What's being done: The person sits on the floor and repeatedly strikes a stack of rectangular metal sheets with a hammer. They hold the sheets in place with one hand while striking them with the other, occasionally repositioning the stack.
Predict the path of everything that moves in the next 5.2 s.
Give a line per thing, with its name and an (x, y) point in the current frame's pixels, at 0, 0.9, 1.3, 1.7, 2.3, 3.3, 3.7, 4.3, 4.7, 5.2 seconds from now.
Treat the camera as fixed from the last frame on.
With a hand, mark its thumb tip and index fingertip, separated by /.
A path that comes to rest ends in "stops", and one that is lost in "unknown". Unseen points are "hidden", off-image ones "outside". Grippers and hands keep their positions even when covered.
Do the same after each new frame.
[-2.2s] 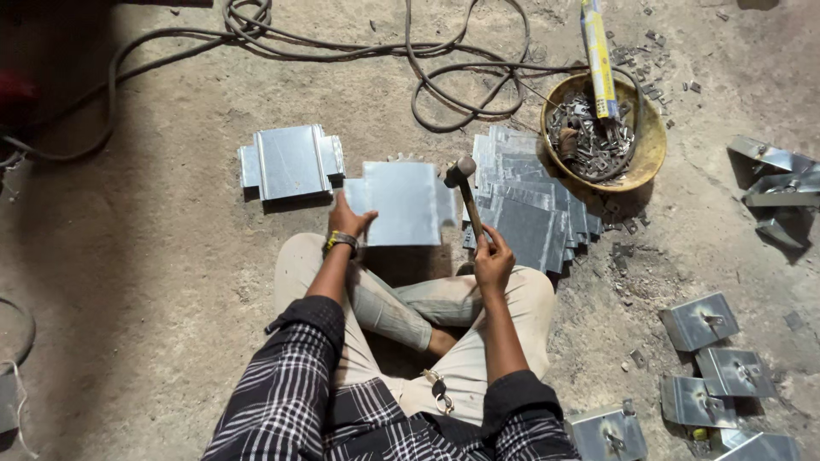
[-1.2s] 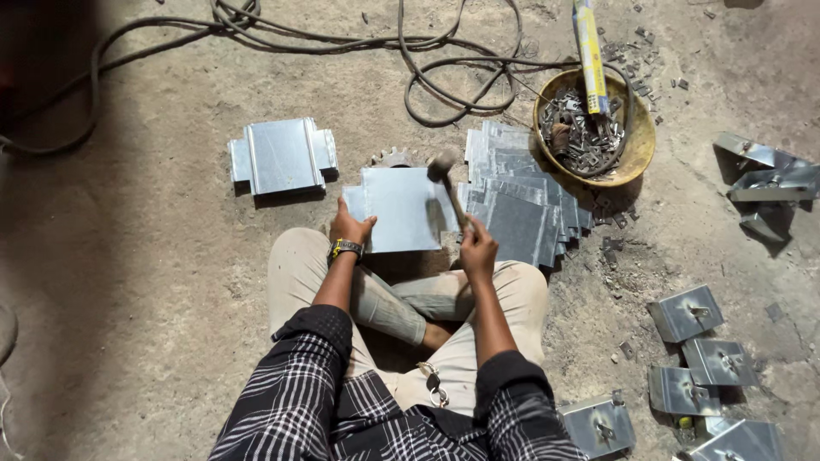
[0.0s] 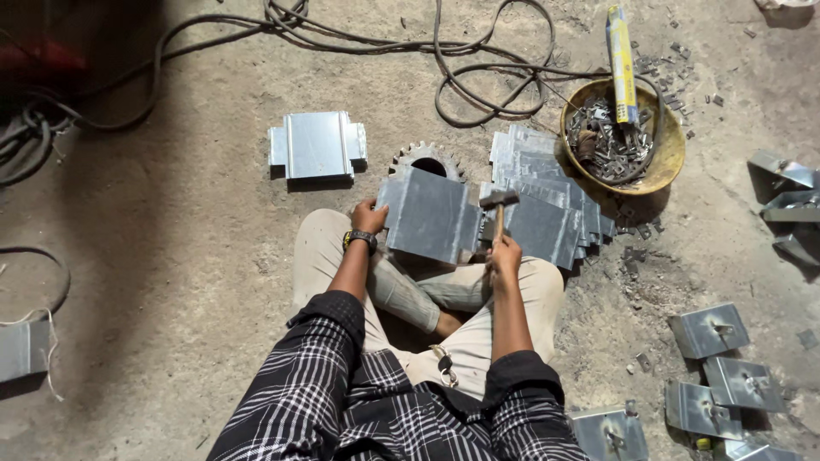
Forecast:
hammer with wooden handle: (498, 220) (449, 258) (451, 266) (447, 257) (446, 256) (445, 262) (446, 263) (480, 234) (497, 210) (654, 119)
galvanized metal sheet with side tabs: (429, 215) (541, 215) stops
galvanized metal sheet with side tabs: (318, 145) (318, 145) (318, 145) (309, 135) (310, 136) (368, 184) (370, 183) (409, 192) (414, 195) (413, 202)
left hand: (389, 204)/(376, 198) (421, 177)/(407, 177) (326, 173)/(329, 186) (333, 170)/(342, 185) (335, 176)/(341, 181) (396, 212)/(402, 215) (387, 202)/(385, 198) (420, 228)/(410, 240) (392, 201)/(359, 188) (389, 209)/(359, 200)
right hand: (496, 235)/(493, 232) (458, 271)/(464, 269) (457, 278)/(466, 276) (458, 270)/(466, 269) (457, 269)/(466, 269) (450, 276)/(460, 271) (451, 279)/(461, 275) (487, 255)/(495, 251) (493, 242)/(485, 259) (554, 171)/(543, 169)

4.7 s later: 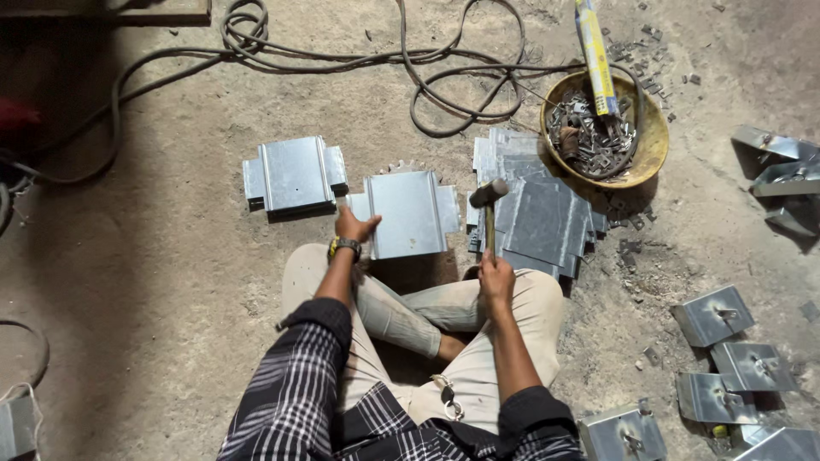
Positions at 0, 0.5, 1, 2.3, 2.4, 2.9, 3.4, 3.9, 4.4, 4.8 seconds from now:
hammer with wooden handle: (489, 218) (645, 127) (500, 147) (457, 176) (478, 153) (466, 187) (699, 158) (550, 119) (461, 186) (698, 187)
right hand: (489, 251)/(483, 269) (548, 187)/(535, 184) (493, 195)/(485, 212) (471, 203)/(470, 220) (480, 198)/(480, 213) (470, 209)/(466, 225) (589, 189)/(566, 178) (536, 188)/(520, 204) (470, 217)/(472, 227) (570, 200)/(553, 185)

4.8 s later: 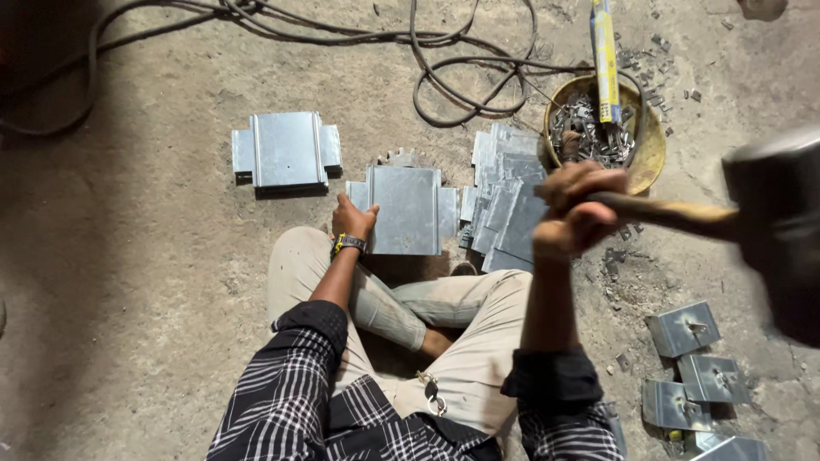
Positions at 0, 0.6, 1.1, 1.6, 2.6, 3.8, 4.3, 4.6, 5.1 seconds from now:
hammer with wooden handle: (717, 223) (654, 130) (492, 158) (467, 188) (645, 132) (482, 169) (476, 189) (585, 127) (458, 186)
galvanized metal sheet with side tabs: (404, 210) (402, 201) (402, 201) (405, 193) (405, 189) (402, 183) (404, 173) stops
left hand: (376, 207)/(346, 200) (377, 201)/(347, 197) (376, 195)/(345, 189) (378, 190)/(347, 184) (379, 187)/(351, 183) (378, 178)/(349, 175) (379, 175)/(350, 170) (379, 172)/(350, 168) (380, 166)/(350, 162)
right hand: (586, 219)/(567, 199) (572, 217)/(546, 206) (487, 208)/(480, 221) (469, 214)/(463, 218) (561, 197)/(548, 201) (482, 220)/(474, 233) (477, 230)/(479, 207) (537, 214)/(526, 221) (466, 230)/(465, 243)

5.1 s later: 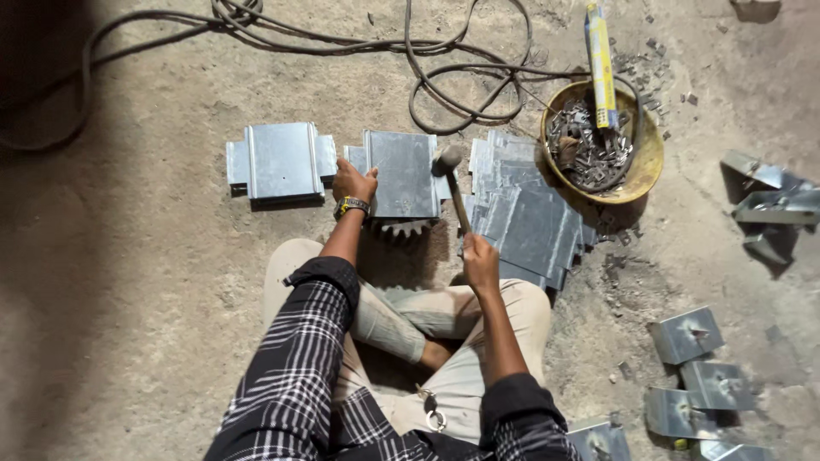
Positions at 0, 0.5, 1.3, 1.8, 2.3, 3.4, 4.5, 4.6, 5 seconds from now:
hammer with wooden handle: (455, 190) (505, 201) (449, 203) (668, 192) (646, 153) (464, 194) (455, 211) (458, 207) (450, 216)
right hand: (464, 234)/(463, 246) (479, 226)/(478, 235) (459, 216)/(461, 210) (576, 209)/(551, 190) (578, 194)/(553, 196) (459, 222)/(460, 231) (463, 228)/(459, 240) stops

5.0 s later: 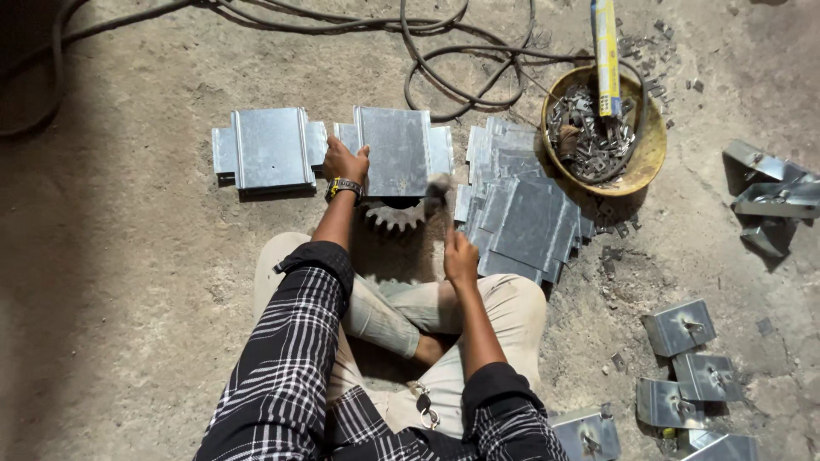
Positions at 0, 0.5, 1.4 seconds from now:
hammer with wooden handle: (446, 211) (464, 195) (460, 201)

